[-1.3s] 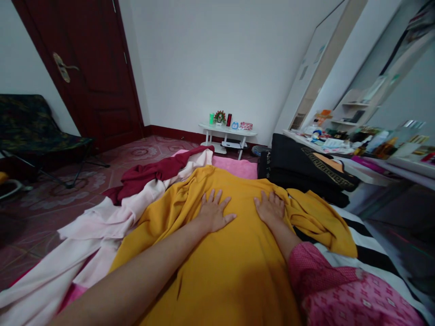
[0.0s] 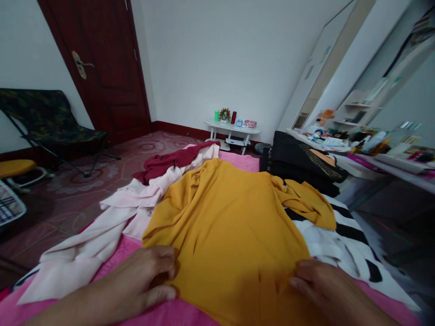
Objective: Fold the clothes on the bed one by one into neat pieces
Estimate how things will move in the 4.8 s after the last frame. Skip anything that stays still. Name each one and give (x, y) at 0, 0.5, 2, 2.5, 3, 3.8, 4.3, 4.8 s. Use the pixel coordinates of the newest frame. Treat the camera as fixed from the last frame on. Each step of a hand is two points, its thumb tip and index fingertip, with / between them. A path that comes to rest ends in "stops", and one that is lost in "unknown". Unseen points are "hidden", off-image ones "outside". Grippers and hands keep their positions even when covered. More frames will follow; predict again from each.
mustard yellow long-sleeved top: (231, 231) (221, 225) hidden (225, 224) (232, 224) (249, 219) stops
left hand: (178, 293)/(175, 286) (161, 220)/(162, 205) unknown

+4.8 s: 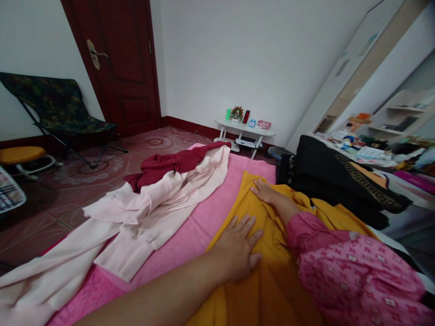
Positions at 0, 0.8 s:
mustard yellow long-sleeved top: (264, 246) (260, 280)
left hand: (265, 259)/(263, 231) (237, 295)/(249, 256)
right hand: (252, 188)/(254, 181) (250, 234)/(250, 215)

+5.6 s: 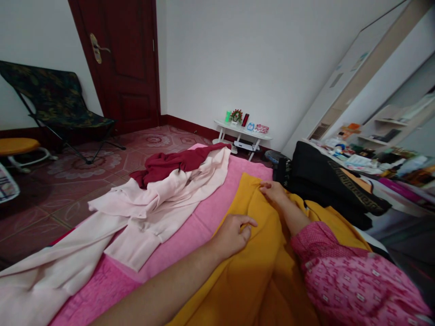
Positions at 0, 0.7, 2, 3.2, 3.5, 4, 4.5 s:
mustard yellow long-sleeved top: (258, 249) (254, 264) (273, 272) (274, 272) (264, 260) (255, 249) (249, 235)
left hand: (248, 229)/(258, 226) (239, 224)/(249, 221) (267, 262)/(267, 244) (282, 159)/(277, 163) (257, 156)/(253, 157) (271, 248)/(269, 229) (287, 270)/(297, 272)
right hand: (260, 190)/(258, 184) (282, 269)/(260, 258) outside/(417, 226) outside outside (301, 222)/(300, 214) (286, 188)/(284, 188)

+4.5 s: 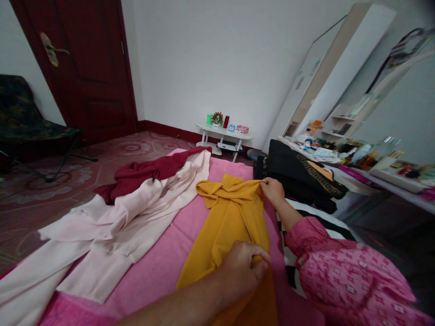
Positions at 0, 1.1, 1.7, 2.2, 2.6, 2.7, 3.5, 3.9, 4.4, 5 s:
mustard yellow long-sleeved top: (231, 235) (225, 247) (225, 248) (225, 251) (226, 255) (225, 257) (236, 279) (234, 266) (237, 248) (236, 258)
left hand: (264, 265)/(273, 265) (210, 194)/(201, 182) (203, 179)/(203, 181) (198, 213)/(193, 208) (182, 220)/(185, 221) (182, 218)/(183, 220) (268, 275)/(265, 279) (268, 284)/(269, 275) (243, 244)/(242, 220) (239, 240)/(232, 219)
right hand: (262, 184)/(261, 184) (246, 195)/(251, 189) (247, 195)/(251, 189) (247, 196)/(251, 190) (247, 201)/(250, 193) (249, 203)/(251, 196) (262, 232)/(255, 233) (257, 222)/(259, 212) (258, 193)/(256, 187) (247, 204)/(250, 192)

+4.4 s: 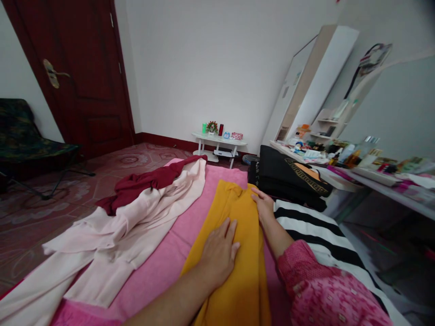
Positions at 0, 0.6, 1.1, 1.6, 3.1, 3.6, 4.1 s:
mustard yellow long-sleeved top: (232, 249) (232, 259) (227, 272) (225, 281) (238, 239) (237, 239) (247, 181)
left hand: (237, 244)/(235, 222) (234, 241)/(227, 222) (213, 262)/(225, 246) (170, 318)/(198, 298) (223, 209)/(214, 200) (222, 209)/(218, 205) (218, 184)/(222, 172)
right hand: (251, 196)/(249, 190) (241, 207)/(243, 196) (250, 250)/(244, 230) outside/(247, 305) unknown

